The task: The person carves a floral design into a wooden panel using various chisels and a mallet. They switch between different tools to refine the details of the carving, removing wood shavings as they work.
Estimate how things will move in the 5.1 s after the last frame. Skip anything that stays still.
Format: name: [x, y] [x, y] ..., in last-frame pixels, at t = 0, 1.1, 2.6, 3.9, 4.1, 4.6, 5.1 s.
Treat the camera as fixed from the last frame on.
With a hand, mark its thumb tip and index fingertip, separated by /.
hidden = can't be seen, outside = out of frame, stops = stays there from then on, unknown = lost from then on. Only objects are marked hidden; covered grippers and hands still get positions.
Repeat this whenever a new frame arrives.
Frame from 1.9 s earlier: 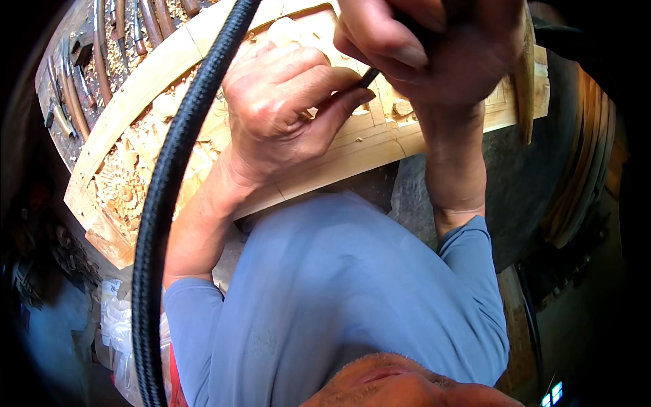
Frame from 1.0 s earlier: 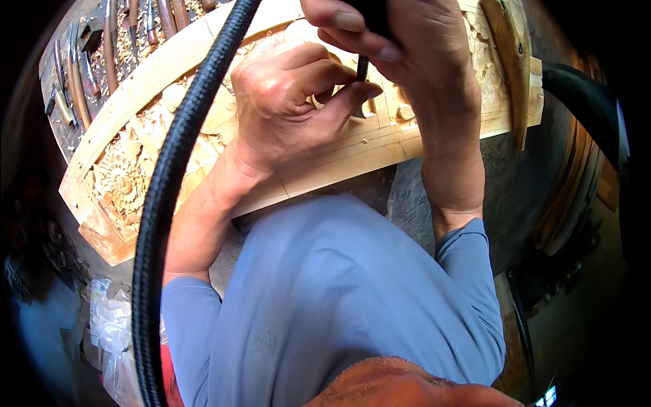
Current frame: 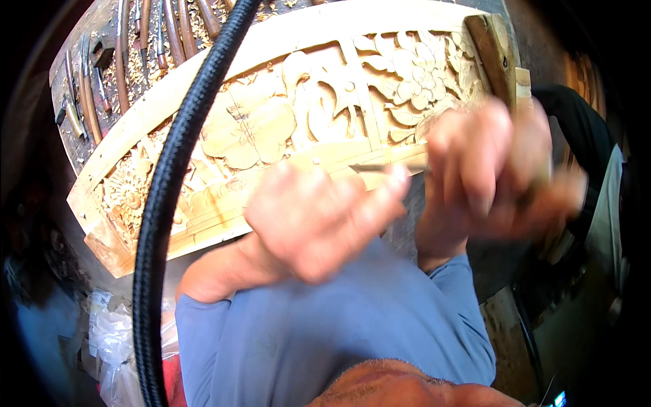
long steel chisel with wooden handle: [437, 171] [389, 226] [386, 156] [387, 177] [399, 193] [394, 203] [361, 204]
left hand: [370, 191]/[390, 169] [368, 193]/[376, 167] [382, 174]/[381, 139] [390, 174]/[391, 149] [391, 181]/[397, 155] [390, 241]/[402, 213] [381, 269]/[369, 214]
right hand: [579, 216]/[510, 192] [395, 269]/[407, 243] [491, 249]/[427, 186] [373, 309]/[388, 264] [406, 325]/[415, 261] [379, 226]/[388, 192] [341, 249]/[354, 209]

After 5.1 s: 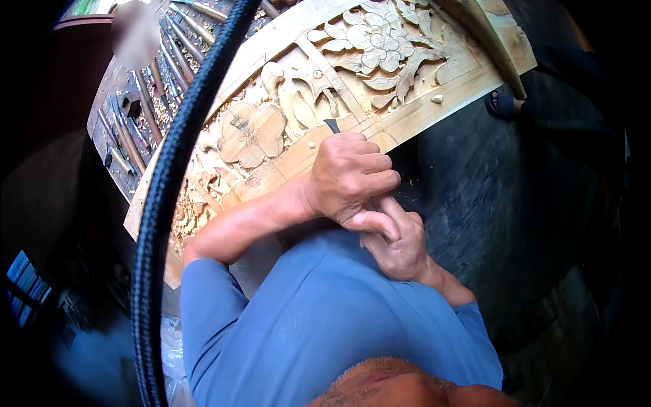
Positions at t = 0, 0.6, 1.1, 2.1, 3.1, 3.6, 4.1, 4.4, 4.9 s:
long steel chisel with wooden handle: [368, 178] [369, 177] [368, 167] [368, 168] [372, 165] [366, 154] [375, 156] stops
left hand: [398, 240]/[377, 186] [407, 227]/[368, 187] [414, 201]/[369, 182] [424, 193]/[373, 183] [422, 195]/[377, 174] [420, 174]/[373, 163] [418, 189]/[385, 164] [420, 180]/[385, 161] [434, 147]/[386, 161]
right hand: [362, 229]/[366, 186] [368, 214]/[358, 208] [364, 208]/[357, 208] [367, 210]/[365, 203] [380, 205]/[372, 196] [372, 195]/[364, 184] [388, 188]/[380, 184] [386, 190]/[375, 175] [385, 187]/[380, 183]

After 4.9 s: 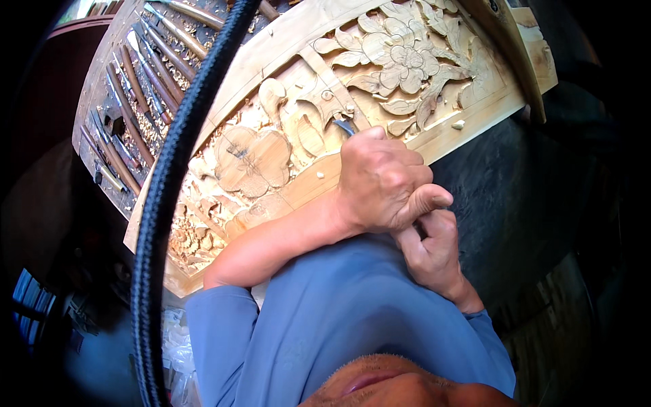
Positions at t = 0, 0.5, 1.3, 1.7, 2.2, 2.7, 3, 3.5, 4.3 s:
long steel chisel with wooden handle: [390, 181] [395, 185] [386, 178] [395, 184] [393, 175] [397, 172] [396, 175] [408, 203] [404, 199]
left hand: [453, 191]/[399, 192] [449, 230]/[408, 196] [449, 223]/[399, 189] [452, 221]/[408, 190] [451, 204]/[411, 180] [457, 206]/[426, 172] [452, 229]/[422, 189] [440, 258]/[411, 215] [444, 249]/[401, 212]
right hand: [396, 216]/[391, 213] [403, 229]/[396, 228] [395, 218]/[396, 222] [406, 218]/[404, 222] [402, 213]/[402, 205] [404, 210]/[400, 194] [405, 217]/[404, 211] [419, 232]/[417, 221] [420, 230]/[413, 230]

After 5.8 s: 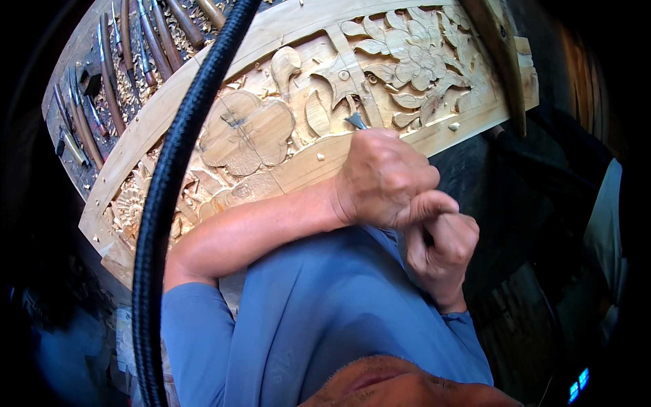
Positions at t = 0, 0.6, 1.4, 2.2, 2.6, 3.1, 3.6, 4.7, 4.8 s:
long steel chisel with wooden handle: [400, 183] [404, 181] [404, 170] [405, 156] [409, 164] [412, 149] [413, 168] [413, 175] [420, 184]
left hand: [455, 209]/[400, 191] [451, 212]/[400, 189] [454, 180]/[411, 177] [461, 157]/[421, 165] [458, 183]/[420, 170] [461, 153]/[417, 159] [460, 213]/[434, 178] [457, 227]/[425, 182] [454, 244]/[430, 196]
right hand: [409, 208]/[413, 217] [416, 211]/[409, 210] [417, 195]/[420, 201] [426, 176]/[422, 182] [426, 192]/[427, 192] [433, 166]/[429, 167] [427, 196]/[419, 200] [426, 202]/[424, 196] [424, 212]/[427, 198]

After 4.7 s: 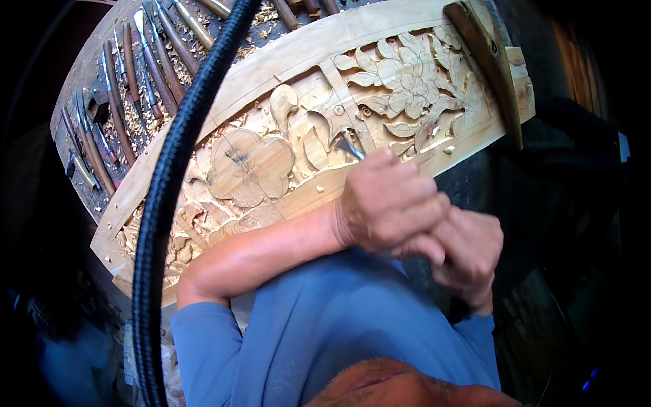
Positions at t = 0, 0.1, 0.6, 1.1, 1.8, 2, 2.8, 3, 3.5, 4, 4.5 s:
long steel chisel with wooden handle: [407, 203] [415, 211] [403, 198] [402, 192] [411, 201] [405, 194] [409, 220] [434, 203] [475, 203] [461, 161] [449, 177]
left hand: [449, 251]/[419, 209] [448, 267]/[424, 221] [447, 239]/[406, 208] [448, 211]/[407, 198] [442, 256]/[424, 210] [443, 240]/[426, 195] [429, 256]/[433, 209] [441, 235]/[448, 201] [410, 291]/[409, 270] [308, 214]/[290, 195] [340, 147]/[332, 129]
right hand: [421, 228]/[418, 223] [419, 237]/[421, 224] [411, 225]/[407, 230] [419, 213]/[410, 211] [409, 233]/[415, 212] [410, 220]/[411, 212] [420, 244]/[413, 232] [449, 228]/[439, 209] [484, 228]/[476, 199] [480, 196]/[467, 169] [477, 232]/[453, 209]

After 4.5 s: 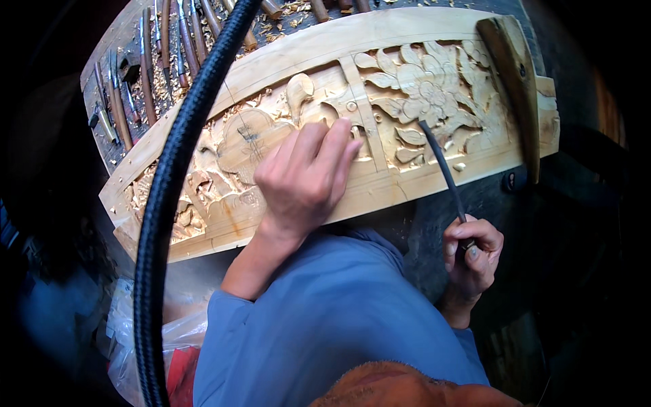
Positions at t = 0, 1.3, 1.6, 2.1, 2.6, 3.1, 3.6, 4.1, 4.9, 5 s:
long steel chisel with wooden handle: [454, 193] [137, 47] [140, 45] [197, 79] [367, 205] [367, 221] [361, 211] [360, 207] stops
left hand: [350, 143]/[344, 124] [244, 184]/[238, 202] [250, 183]/[242, 201] [246, 183]/[236, 204] [286, 197]/[261, 176] [379, 202]/[376, 189] [377, 195]/[365, 184] [376, 190]/[365, 182] stops
right hand: [471, 255]/[452, 227] [127, 61]/[131, 53] [134, 61]/[137, 54] [107, 68]/[108, 70] [324, 237]/[356, 217] [310, 286]/[347, 288] [306, 297]/[341, 279] [313, 287]/[347, 279] [316, 285]/[338, 278] [317, 286]/[341, 278]

